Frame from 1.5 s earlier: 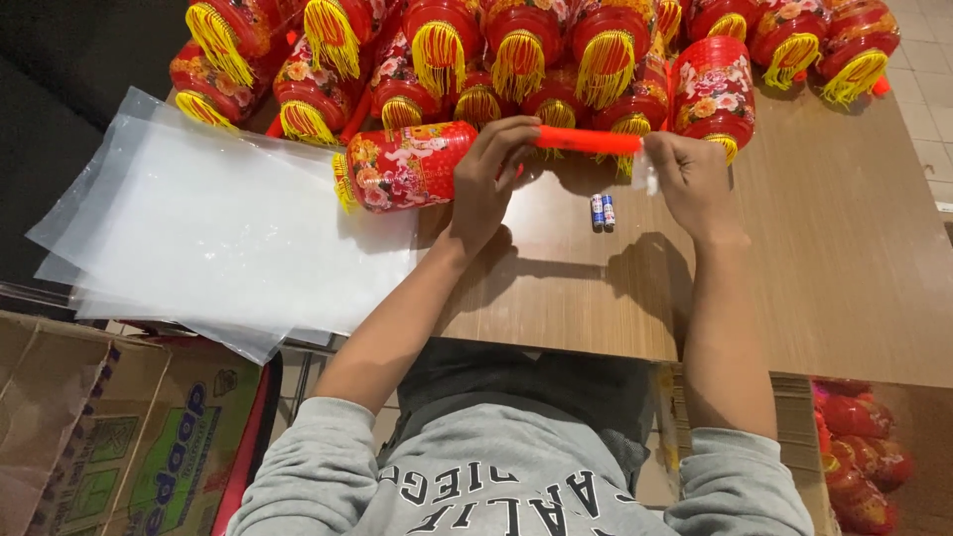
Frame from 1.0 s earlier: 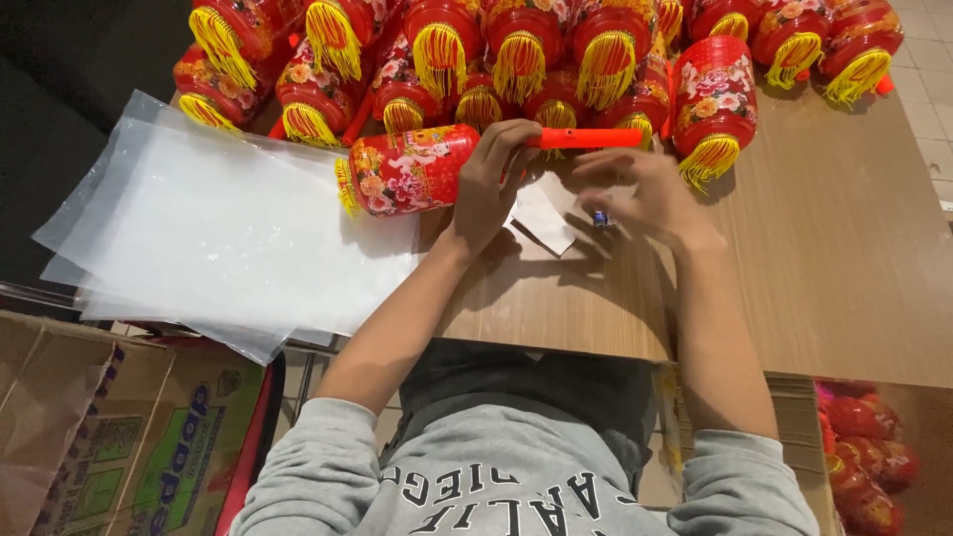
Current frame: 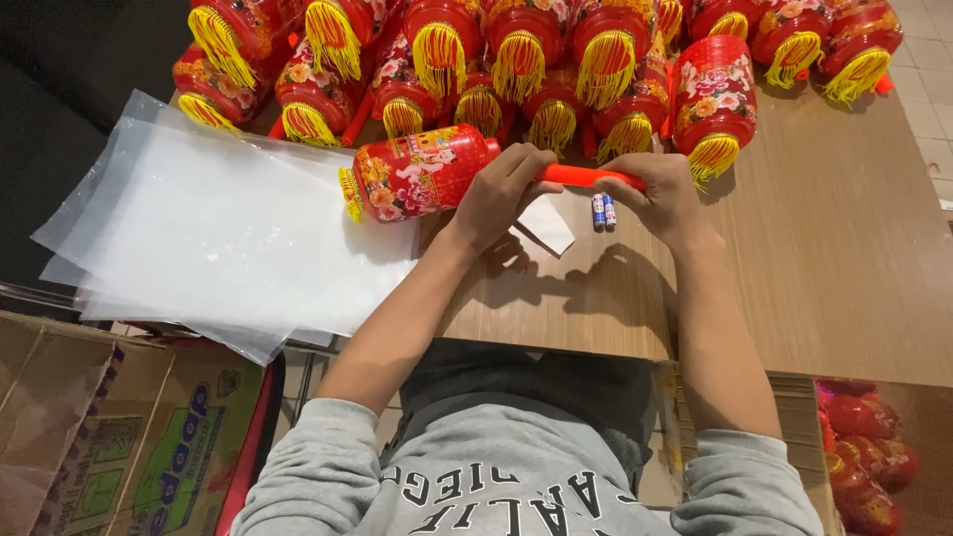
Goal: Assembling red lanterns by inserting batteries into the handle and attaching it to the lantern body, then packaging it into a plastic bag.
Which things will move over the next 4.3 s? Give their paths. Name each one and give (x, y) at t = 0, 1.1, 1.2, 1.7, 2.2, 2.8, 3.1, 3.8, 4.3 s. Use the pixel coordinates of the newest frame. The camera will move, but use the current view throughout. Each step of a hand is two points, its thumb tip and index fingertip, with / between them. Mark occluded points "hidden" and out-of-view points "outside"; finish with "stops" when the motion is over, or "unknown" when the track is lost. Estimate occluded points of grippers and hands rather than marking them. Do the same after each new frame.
orange-red tube handle: (585, 177) (585, 172) (586, 172) (588, 175) (587, 173) (589, 188) (565, 187) stops
blue and white battery: (599, 211) (599, 211) (599, 211) (599, 211) (599, 211) (599, 211) (599, 211) (607, 149) (599, 156)
left hand: (565, 187)/(560, 163) (565, 183)/(559, 161) (562, 181)/(558, 158) (566, 184)/(561, 161) (566, 183)/(562, 160) (581, 219)/(565, 184) (571, 196)/(567, 178) (568, 185)/(569, 162) (568, 189)/(573, 164)
right hand: (597, 175)/(592, 179) (587, 178)/(588, 161) (584, 175)/(598, 162) (579, 181)/(586, 173) (576, 175)/(580, 161) (574, 182)/(598, 140) (585, 181)/(593, 144) (589, 169)/(614, 125) (592, 160)/(602, 127)

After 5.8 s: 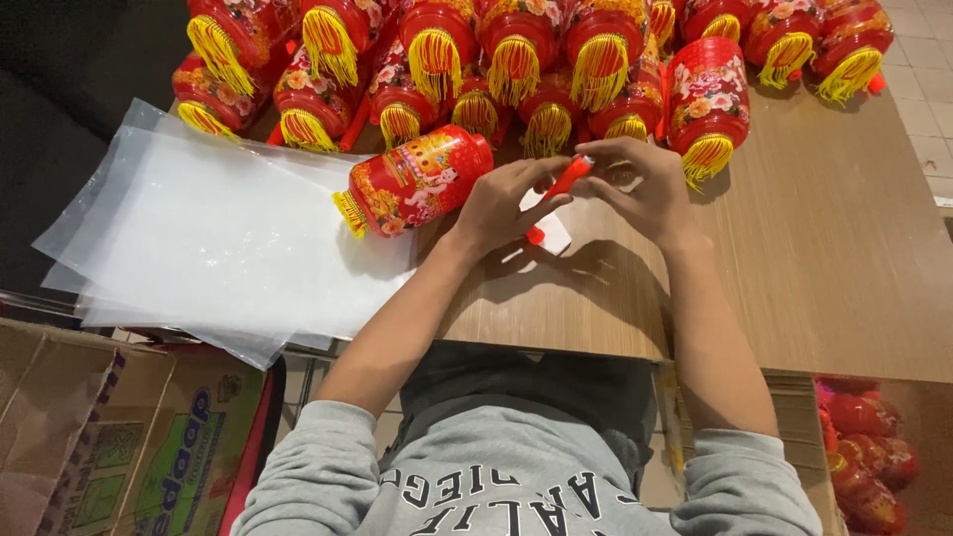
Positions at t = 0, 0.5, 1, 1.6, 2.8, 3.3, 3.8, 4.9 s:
orange-red tube handle: (564, 182) (625, 155) (603, 164) (595, 175) stops
blue and white battery: (587, 161) (617, 116) (581, 146) hidden hidden hidden hidden hidden
left hand: (568, 195)/(570, 159) (547, 239)/(538, 227) (562, 185)/(565, 165) (558, 175)/(567, 155) stops
right hand: (581, 179)/(580, 146) (633, 130)/(624, 106) (583, 171)/(598, 125) (571, 176)/(577, 161) (574, 184)/(578, 163) (568, 186)/(573, 165) (567, 180)/(574, 160) (568, 185)/(595, 153)

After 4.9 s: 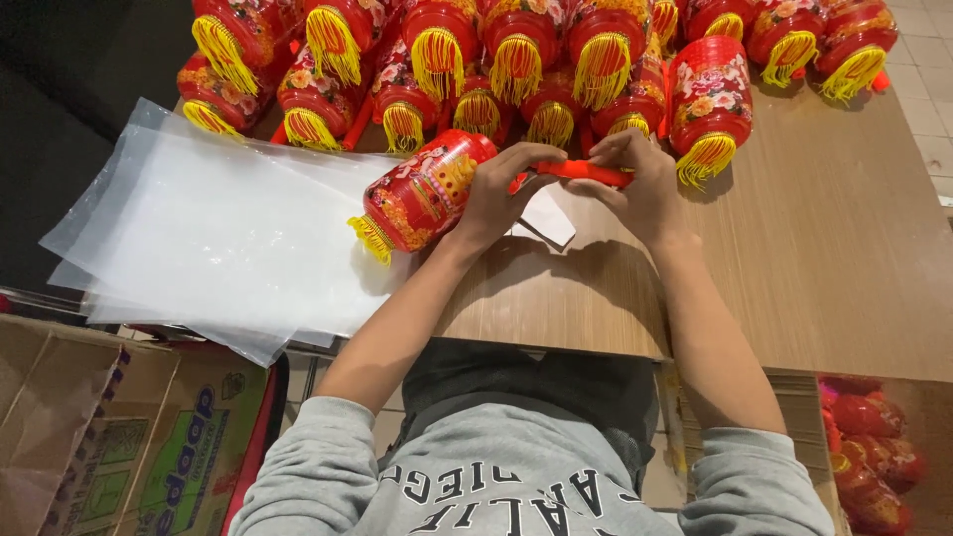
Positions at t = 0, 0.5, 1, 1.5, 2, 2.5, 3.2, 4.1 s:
right hand: (568, 183)/(596, 151) (570, 181)/(595, 161) (568, 177)/(587, 162) (583, 158)/(583, 162) (567, 178)/(583, 164) (571, 189)/(576, 164) (576, 174)/(575, 153) (577, 173)/(580, 156)

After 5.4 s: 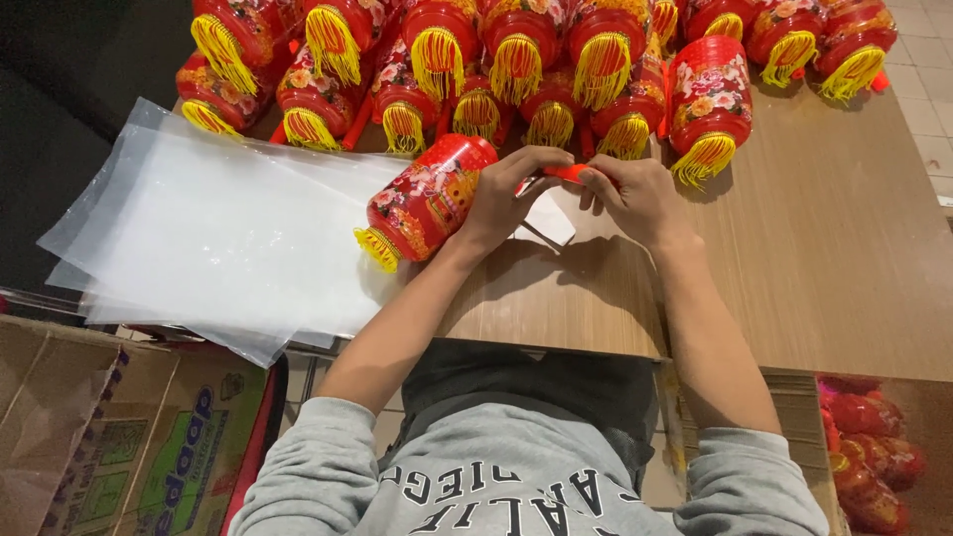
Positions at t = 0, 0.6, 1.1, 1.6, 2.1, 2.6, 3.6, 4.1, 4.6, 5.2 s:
red floral lantern with yellow tassel: (427, 198) (427, 198) (427, 198) (427, 198) (427, 198) (425, 207) (526, 150) (505, 152) (505, 159) (504, 150)
orange-red tube handle: (576, 174) (576, 175) (583, 179) (579, 178) (579, 181) (585, 168) (659, 125) (624, 137) (632, 134) (639, 137)
left hand: (563, 176)/(572, 161) (565, 178)/(575, 162) (559, 175)/(565, 157) (563, 178)/(567, 160) (565, 182)/(572, 165) (570, 168)/(569, 119) (489, 147)/(503, 92) (453, 110)/(506, 110) (466, 117)/(511, 122) (456, 111)/(506, 118)
right hand: (578, 167)/(582, 194) (579, 170)/(586, 184) (573, 195)/(573, 169) (571, 183)/(578, 185) (571, 183)/(585, 193) (575, 171)/(592, 184) (662, 124)/(641, 122) (632, 135)/(603, 118) (640, 129)/(609, 114) (646, 137)/(613, 119)

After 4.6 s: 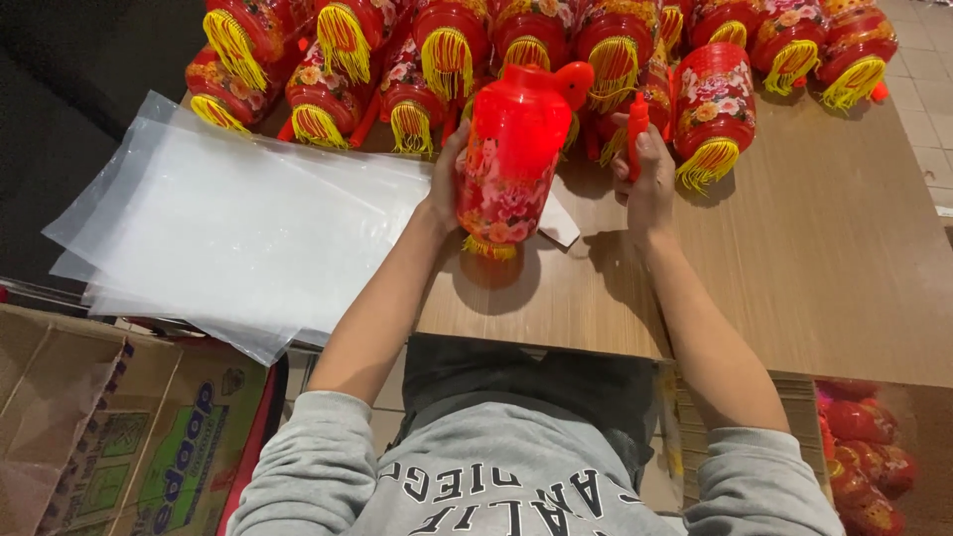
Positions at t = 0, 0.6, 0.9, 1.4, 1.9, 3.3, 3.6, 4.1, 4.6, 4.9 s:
red floral lantern with yellow tassel: (511, 159) (510, 150) (515, 148) (518, 147) (524, 148) (481, 156) stops
orange-red tube handle: (637, 137) (644, 140) (650, 148) (655, 143) (656, 131) (578, 192) (578, 191) (578, 184) stops
left hand: (474, 116)/(517, 123) (464, 111)/(513, 119) (479, 121)/(503, 99) (478, 134)/(495, 96) (493, 152)/(506, 103) (559, 198)/(557, 169) (557, 200)/(555, 170) (554, 192)/(545, 167) (553, 192)/(535, 172) (554, 193)/(535, 171)
right hand: (645, 132)/(615, 117) (651, 140)/(618, 122) (660, 151)/(624, 129) (662, 145)/(628, 127) (659, 137)/(630, 117) (559, 192)/(566, 179) (558, 197)/(565, 177) (560, 192)/(569, 170) (554, 190)/(563, 174) (555, 186)/(560, 171)

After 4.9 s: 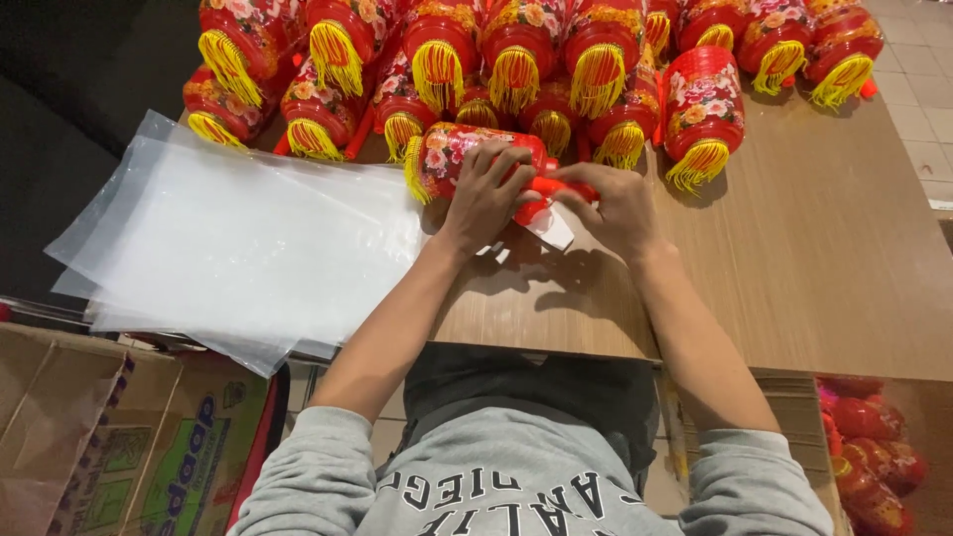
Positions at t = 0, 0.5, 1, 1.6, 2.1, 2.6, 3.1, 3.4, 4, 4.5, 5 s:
orange-red tube handle: (566, 188) (570, 188) (574, 186) (577, 183) (574, 183) (575, 185) (575, 181) (578, 182) (579, 184) (597, 184) (561, 176)
blue and white battery: hidden hidden hidden hidden hidden hidden hidden hidden hidden (588, 155) (603, 169)
left hand: (547, 198)/(528, 176) (548, 195)/(538, 171) (547, 192)/(541, 166) (547, 191)/(542, 165) (547, 187)/(545, 165) (546, 189)/(541, 167) (545, 187)/(542, 165) (545, 191)/(539, 167) (544, 188)/(544, 167) (549, 202)/(539, 181) (555, 207)/(545, 161)
right hand: (547, 192)/(552, 176) (546, 198)/(562, 175) (558, 190)/(572, 177) (555, 189)/(562, 171) (563, 175)/(563, 180) (557, 189)/(568, 173) (555, 180)/(561, 163) (559, 191)/(577, 186) (562, 177)/(561, 170) (578, 179)/(584, 146) (585, 168)/(596, 160)

